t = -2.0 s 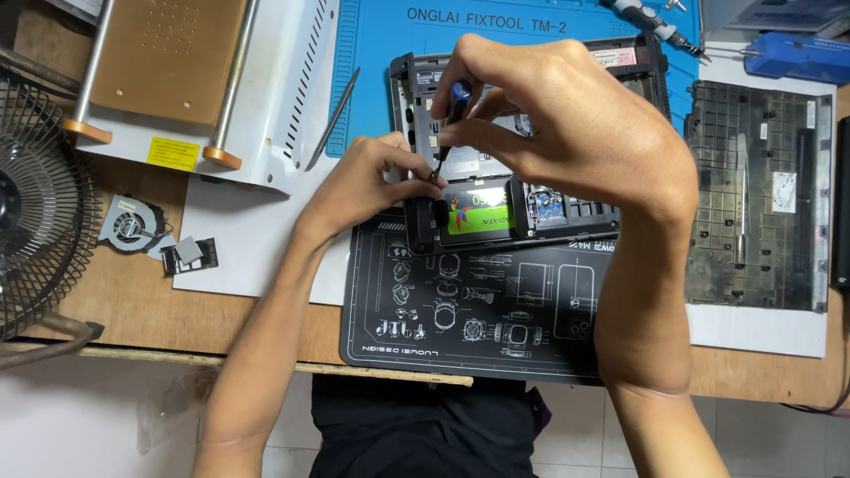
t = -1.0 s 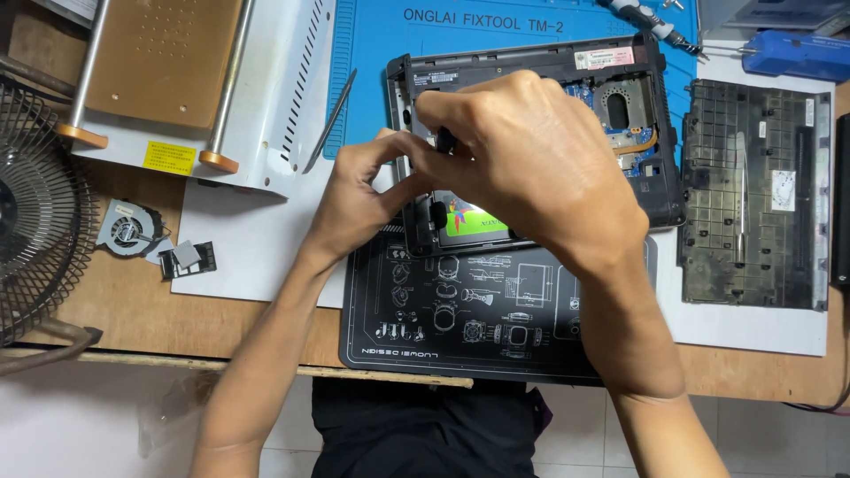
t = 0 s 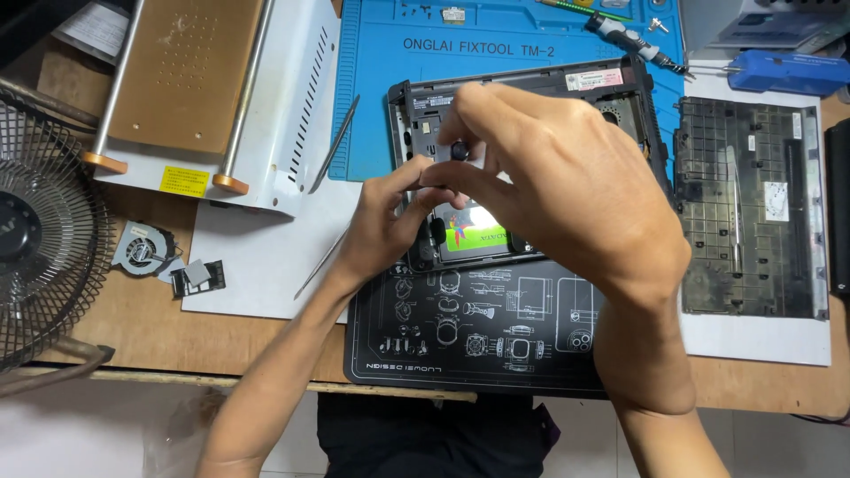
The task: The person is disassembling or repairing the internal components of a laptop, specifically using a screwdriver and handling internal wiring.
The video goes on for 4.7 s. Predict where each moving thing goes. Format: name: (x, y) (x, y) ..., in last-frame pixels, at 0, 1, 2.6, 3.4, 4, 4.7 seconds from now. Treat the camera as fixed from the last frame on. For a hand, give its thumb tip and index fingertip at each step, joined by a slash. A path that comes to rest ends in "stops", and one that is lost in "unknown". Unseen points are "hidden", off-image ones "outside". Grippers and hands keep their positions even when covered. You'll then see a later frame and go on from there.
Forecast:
blue-capped precision screwdriver: (458, 154) (496, 99) (416, 116) (440, 102) (463, 90) (470, 90)
left hand: (450, 190)/(451, 198) (450, 188)/(452, 158) (426, 164)/(426, 162) (383, 146)/(384, 149) stops
right hand: (429, 175)/(453, 136) (527, 49)/(516, 48) (398, 123)/(431, 112) unknown

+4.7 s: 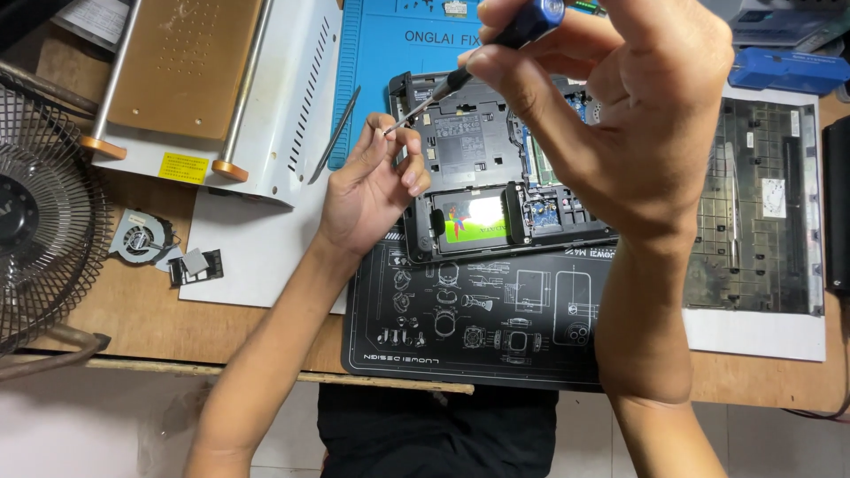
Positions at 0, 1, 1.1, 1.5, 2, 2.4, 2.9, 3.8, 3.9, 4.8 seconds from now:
blue-capped precision screwdriver: (471, 69) (456, 194) (454, 194) (454, 195) (454, 192) (452, 192) (453, 195) (453, 208) (455, 210) (487, 197)
left hand: (389, 136)/(387, 140) (445, 229)/(453, 222) (447, 232)/(453, 226) (447, 232)/(452, 228) (448, 233)/(453, 229) (446, 232)/(451, 229) (447, 234)/(450, 229) (443, 222)/(454, 239) (449, 231)/(456, 236) (444, 258)/(428, 171)
right hand: (471, 46)/outside (450, 219)/(463, 188) (452, 218)/(459, 189) (445, 220)/(459, 197) (446, 217)/(459, 194) (448, 212)/(456, 193) (444, 219)/(473, 197) (460, 206)/(477, 193) (466, 202)/(484, 202) (499, 180)/(516, 164)

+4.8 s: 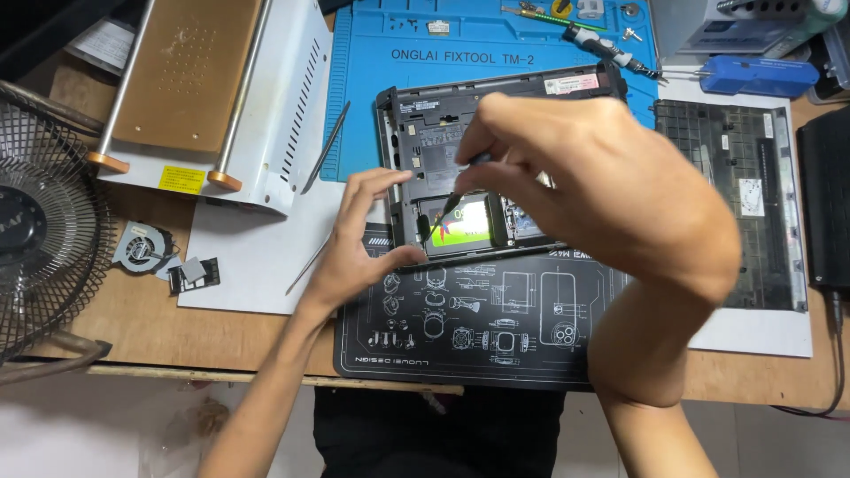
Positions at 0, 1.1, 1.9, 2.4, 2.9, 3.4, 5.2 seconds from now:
blue-capped precision screwdriver: (456, 197) (585, 103) (620, 27) (607, 19) (598, 16) (606, 24) hidden
black laptop with exposed internals: (510, 165) (505, 145) stops
tiny screw: hidden hidden (531, 86) (531, 79) (527, 68) (529, 78) (506, 54)
left hand: (426, 260)/(411, 178) (410, 231)/(396, 171) (533, 102)/(533, 83) (528, 82)/(529, 83) (522, 75)/(521, 72) (527, 79)/(525, 82) (497, 62)/(502, 69)
right hand: (466, 180)/(481, 166) (611, 61)/(635, 55) outside outside outside outside unknown

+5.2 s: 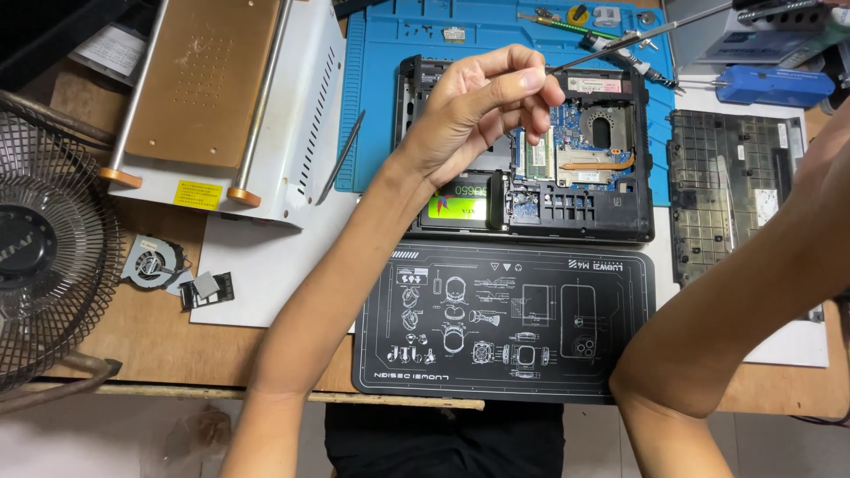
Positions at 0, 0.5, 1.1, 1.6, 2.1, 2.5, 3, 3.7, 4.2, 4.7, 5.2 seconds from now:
blue-capped precision screwdriver: hidden hidden (653, 51) (587, 92) (598, 106) (587, 125) (571, 117) stops
tiny screw: (547, 72) (547, 57) (529, 113) hidden hidden hidden hidden hidden hidden hidden hidden
left hand: (539, 80)/(541, 86) (539, 66)/(544, 70) (529, 50)/(547, 18) (577, 123)/(593, 110) (589, 136)/(610, 125) (583, 152)/(595, 146) (567, 139)/(576, 137) (562, 139)/(565, 141) (558, 130)/(572, 134) (561, 122)/(588, 126) (584, 147)/(594, 106)

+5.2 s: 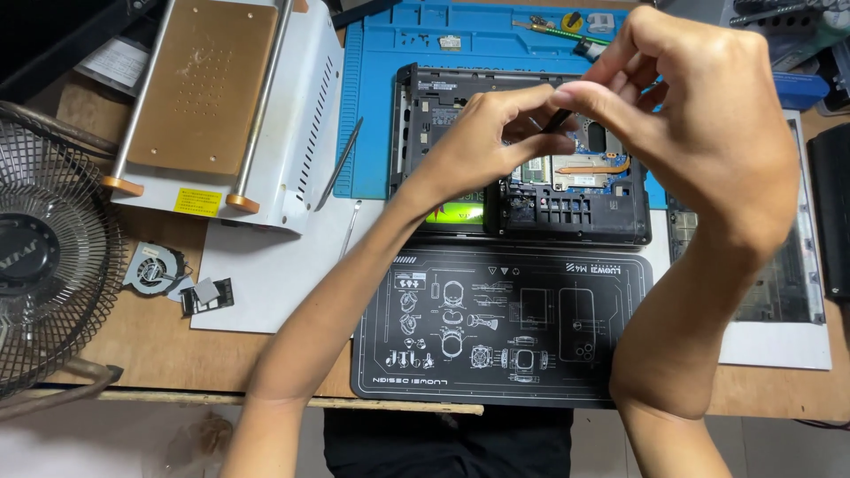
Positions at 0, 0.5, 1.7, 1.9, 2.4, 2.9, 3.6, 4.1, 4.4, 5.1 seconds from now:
blue-capped precision screwdriver: (558, 118) (551, 118) (554, 125) (595, 81) (607, 63) (628, 43) (625, 47) (625, 46) (626, 45) (624, 38)
tiny screw: hidden hidden hidden hidden (537, 121) (551, 89) (550, 91) (549, 90) (549, 88) (546, 79)
left hand: (574, 152)/(584, 111) (569, 138)/(582, 134) (550, 173)/(565, 143) (535, 149)/(544, 142) (539, 126)/(542, 137) (546, 98)/(552, 90) (545, 99)/(547, 95) (547, 98)/(542, 99) (545, 91)/(543, 95) (546, 88)/(538, 85)
right hand: (557, 91)/(601, 96) (551, 100)/(571, 53) (570, 86)/(585, 85) (644, 28)/(640, 20) outside/(668, 8) outside outside outside outside outside

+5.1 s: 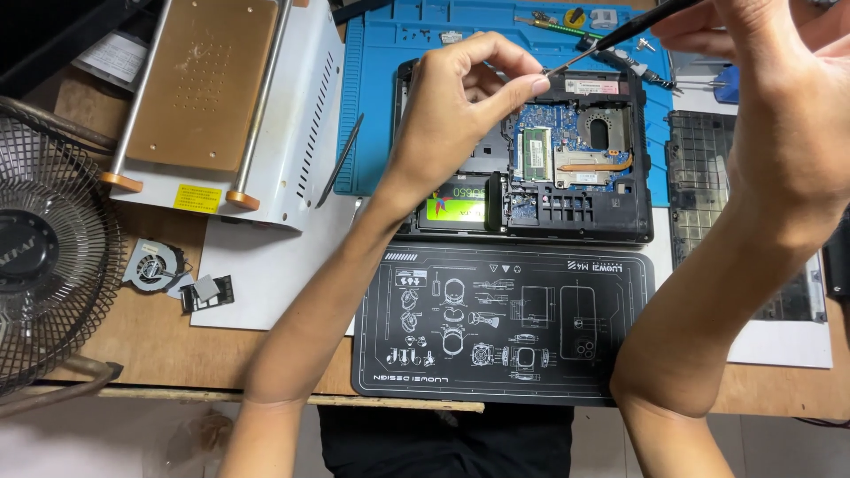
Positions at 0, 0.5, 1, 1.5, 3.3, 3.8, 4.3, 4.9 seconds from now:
blue-capped precision screwdriver: (627, 32) (629, 25) (641, 20) (648, 21) hidden hidden (656, 32) (582, 96)
tiny screw: (549, 74) (540, 75) (539, 71) (553, 70) (531, 67) (526, 73) (515, 97) hidden
left hand: (548, 83)/(540, 81) (539, 84)/(539, 74) (538, 78)/(535, 76) (548, 74)/(544, 83) (526, 71)/(523, 80) (520, 72)/(514, 88) (528, 78)/(544, 64) (564, 134)/(578, 125)

